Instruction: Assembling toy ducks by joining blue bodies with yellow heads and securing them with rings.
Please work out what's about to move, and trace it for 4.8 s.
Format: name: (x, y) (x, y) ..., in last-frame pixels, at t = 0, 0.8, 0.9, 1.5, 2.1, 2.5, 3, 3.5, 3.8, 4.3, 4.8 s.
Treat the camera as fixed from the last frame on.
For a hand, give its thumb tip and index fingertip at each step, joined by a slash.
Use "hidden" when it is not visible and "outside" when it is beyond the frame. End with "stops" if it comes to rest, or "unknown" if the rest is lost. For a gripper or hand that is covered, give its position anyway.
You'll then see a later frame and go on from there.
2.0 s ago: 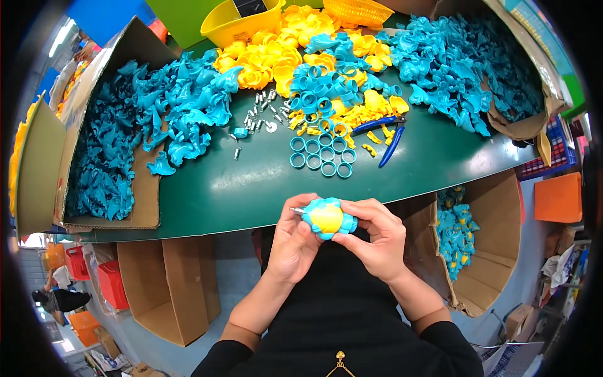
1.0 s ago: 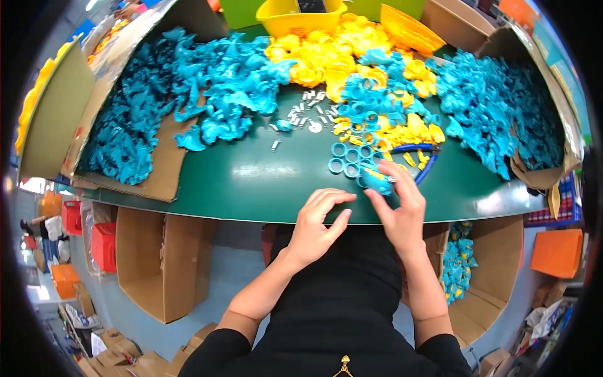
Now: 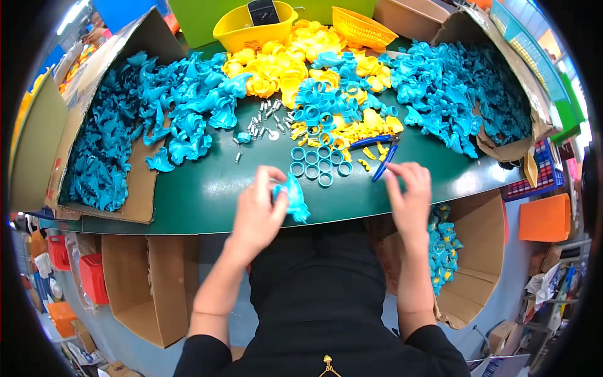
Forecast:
blue toy body half: (293, 199) (312, 212) (317, 212) (320, 209) (316, 207) (317, 207) (317, 206) (277, 206) (280, 212) (293, 221) (293, 224)
small yellow toothed strip: (364, 165) (356, 191) (351, 194) (362, 201) (325, 205) (326, 203) (326, 203) (288, 205) (291, 216) (302, 226) (302, 229)
small metal pin: (238, 157) (238, 157) (238, 157) (238, 157) (238, 157) (238, 157) (238, 157) (238, 157) (262, 177) (308, 213) (302, 211)
left hand: (282, 188)/(276, 176) (307, 225)/(312, 212) (315, 229)/(318, 215) (321, 228)/(321, 218) (316, 228)/(322, 217) (316, 227)/(323, 217) (315, 227)/(323, 217) (277, 226)/(279, 218) (292, 230)/(280, 224) (304, 240)/(292, 235) (304, 241)/(290, 237)
right hand: (395, 175)/(397, 168) (361, 195)/(360, 181) (359, 197)/(357, 185) (361, 205)/(360, 194) (331, 214)/(333, 209) (336, 208)/(335, 203) (336, 211)/(335, 204) (312, 182)/(302, 172) (252, 160)/(246, 151) (316, 209)/(313, 210) (307, 209)/(307, 210)

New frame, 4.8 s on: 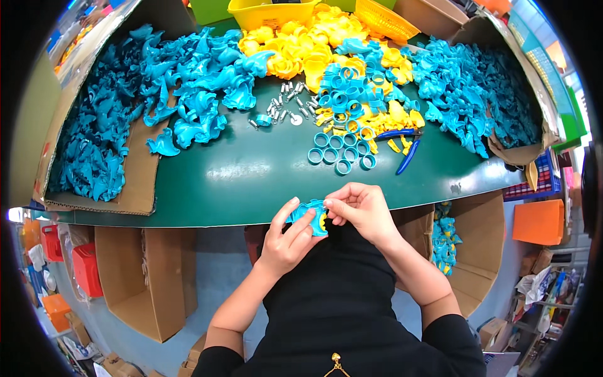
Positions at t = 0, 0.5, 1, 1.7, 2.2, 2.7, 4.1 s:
blue toy body half: (310, 216) (308, 213) (350, 204) (347, 199) (343, 199) (342, 198) (373, 214)
small yellow toothed strip: (322, 221) (320, 219) (359, 215) (356, 212) (356, 215) (356, 215) (380, 196)
small metal pin: (325, 203) (328, 205) (372, 205) (371, 202) hidden hidden (366, 186)
yellow curved toy piece: hidden hidden (391, 106) (396, 156) (359, 187) (351, 187) (358, 211)
left hand: (321, 233)/(308, 230) (317, 228)/(311, 222) (345, 217)/(347, 214) (341, 216)/(350, 205) (345, 216)/(350, 208) (340, 217)/(352, 205) (349, 195)/(375, 186)
right hand: (328, 201)/(327, 202) (367, 153)/(365, 163) (387, 109)/(397, 102) (398, 156)/(396, 138) (357, 188)/(355, 182) (359, 191)/(362, 188) (430, 116)/(439, 104)

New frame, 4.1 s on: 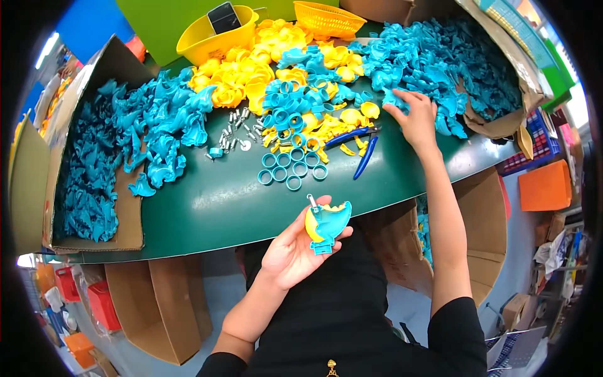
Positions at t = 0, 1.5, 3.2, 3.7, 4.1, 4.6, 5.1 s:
blue toy body half: (329, 226) (324, 244) (310, 217) (311, 169) (309, 200) (449, 208) hidden
blue toy closing shell: (397, 102) (319, 234) (305, 209) (308, 162) (307, 195) (450, 205) hidden
small yellow toothed strip: (334, 207) hidden (308, 213) (307, 163) (305, 199) hidden hidden
small metal pin: (312, 201) (305, 236) (327, 209) (325, 164) (325, 196) hidden hidden
yellow curved toy piece: (312, 226) (330, 244) hidden hidden hidden hidden hidden
left hand: (300, 212)/(328, 198) (313, 255)/(314, 223) (313, 231)/(288, 198) (304, 225)/(294, 200) (302, 206)/(293, 185) (210, 159)/(207, 152) (194, 140)/(184, 140)
right hand: (387, 108)/(396, 92) (319, 270)/(328, 218) (316, 232)/(317, 195) (316, 182)/(314, 154) (315, 213)/(309, 183) (446, 211)/(449, 201) (372, 181)/(372, 177)

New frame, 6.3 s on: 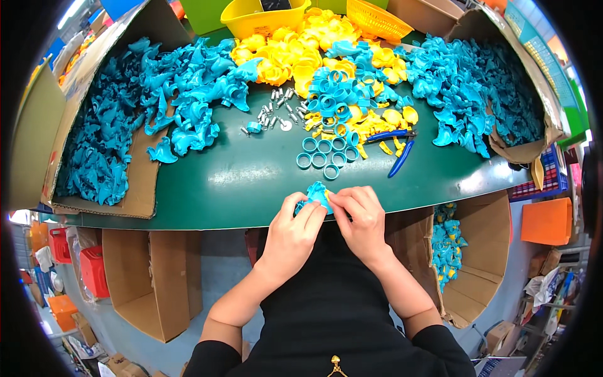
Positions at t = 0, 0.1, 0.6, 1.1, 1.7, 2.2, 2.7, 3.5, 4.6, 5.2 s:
blue toy body half: (316, 197) (316, 198) (303, 203) (310, 205) (311, 207) (312, 206) (328, 213) (338, 202) (340, 214) (354, 245)
small yellow toothed strip: (328, 195) (328, 196) (319, 205) (324, 213) (324, 214) (325, 212) (338, 223) (347, 215) (354, 224) (361, 229)
small metal pin: hidden hidden hidden (325, 172) (333, 201) (331, 198) (348, 210) (358, 205) hidden (344, 218)
yellow curved toy piece: (410, 115) (410, 115) (410, 115) (410, 115) (410, 115) (410, 115) (410, 115) (432, 124) (339, 201) (339, 243)
left hand: (311, 219)/(322, 208) (311, 219)/(321, 208) (302, 224)/(305, 213) (315, 226)/(315, 216) (314, 223)/(315, 214) (314, 223)/(316, 213) (327, 223)/(326, 222) (330, 218)/(337, 211) (344, 242)/(321, 221) (333, 236)/(355, 217)
right hand: (335, 204)/(335, 196) (337, 204)/(335, 195) (297, 133)/(303, 130) (324, 178)/(330, 173) (335, 203)/(332, 197) (330, 199)/(332, 190) (345, 213)/(338, 206) (433, 128)/(431, 123) (349, 201)/(348, 194) (444, 144)/(447, 137)

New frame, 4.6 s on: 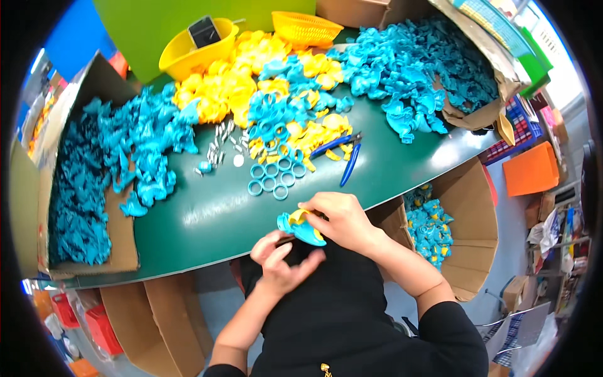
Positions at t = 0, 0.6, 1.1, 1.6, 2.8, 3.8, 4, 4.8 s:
blue toy body half: (302, 229) (321, 255) (325, 239) (322, 222) (307, 234) (271, 189) (274, 186) hidden
blue toy closing shell: (402, 127) (400, 122) (395, 146) (365, 186) (307, 223) (270, 180) (274, 177) hidden
small yellow toothed strip: (318, 235) (325, 238) (324, 221) (315, 211) hidden (267, 186) (270, 182) hidden
small metal pin: hidden (305, 232) (304, 222) (307, 229) (287, 232) (285, 183) (287, 177) hidden
yellow curved toy piece: (299, 217) (305, 257) (312, 246) (328, 235) (319, 233) hidden hidden hidden
left hand: (315, 254)/(284, 240) (297, 252)/(318, 228) (295, 243)/(321, 212) (329, 248)/(307, 191) (292, 243)/(290, 219) (252, 212)/(248, 193) (260, 206)/(249, 185) (157, 158)/(147, 161)
right hand: (309, 214)/(305, 208) (394, 133)/(396, 125) (409, 144)/(404, 137) (357, 200)/(359, 167) (323, 247)/(322, 220) (280, 198)/(281, 170) (281, 203)/(280, 175) (427, 200)/(430, 197)

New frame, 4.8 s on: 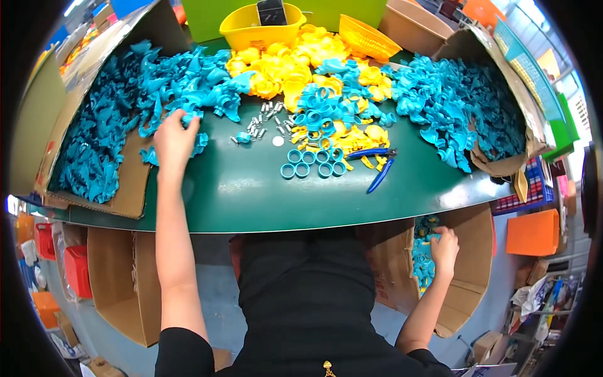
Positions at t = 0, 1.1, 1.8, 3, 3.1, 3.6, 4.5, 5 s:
blue toy body half: (191, 120) (309, 207) (324, 215) (319, 209) (318, 209) (311, 218) stops
small yellow toothed strip: hidden (347, 195) (344, 196) (332, 211) (329, 211) (321, 224) stops
small metal pin: hidden hidden hidden hidden hidden hidden (309, 160) (332, 211)
left hand: (193, 117)/(182, 117) (301, 231)/(306, 209) (316, 235)/(322, 224) (316, 225)/(319, 219) (311, 226)/(315, 220) (321, 232)/(312, 230) (314, 232)/(312, 222) (315, 231)/(314, 223)
right hand: (436, 230)/(439, 228) (354, 199)/(355, 194) (351, 202)/(353, 197) (354, 161)/(349, 150) (346, 142)/(342, 127) (352, 128)/(355, 122) (312, 169)/(316, 163) (333, 212)/(330, 211)

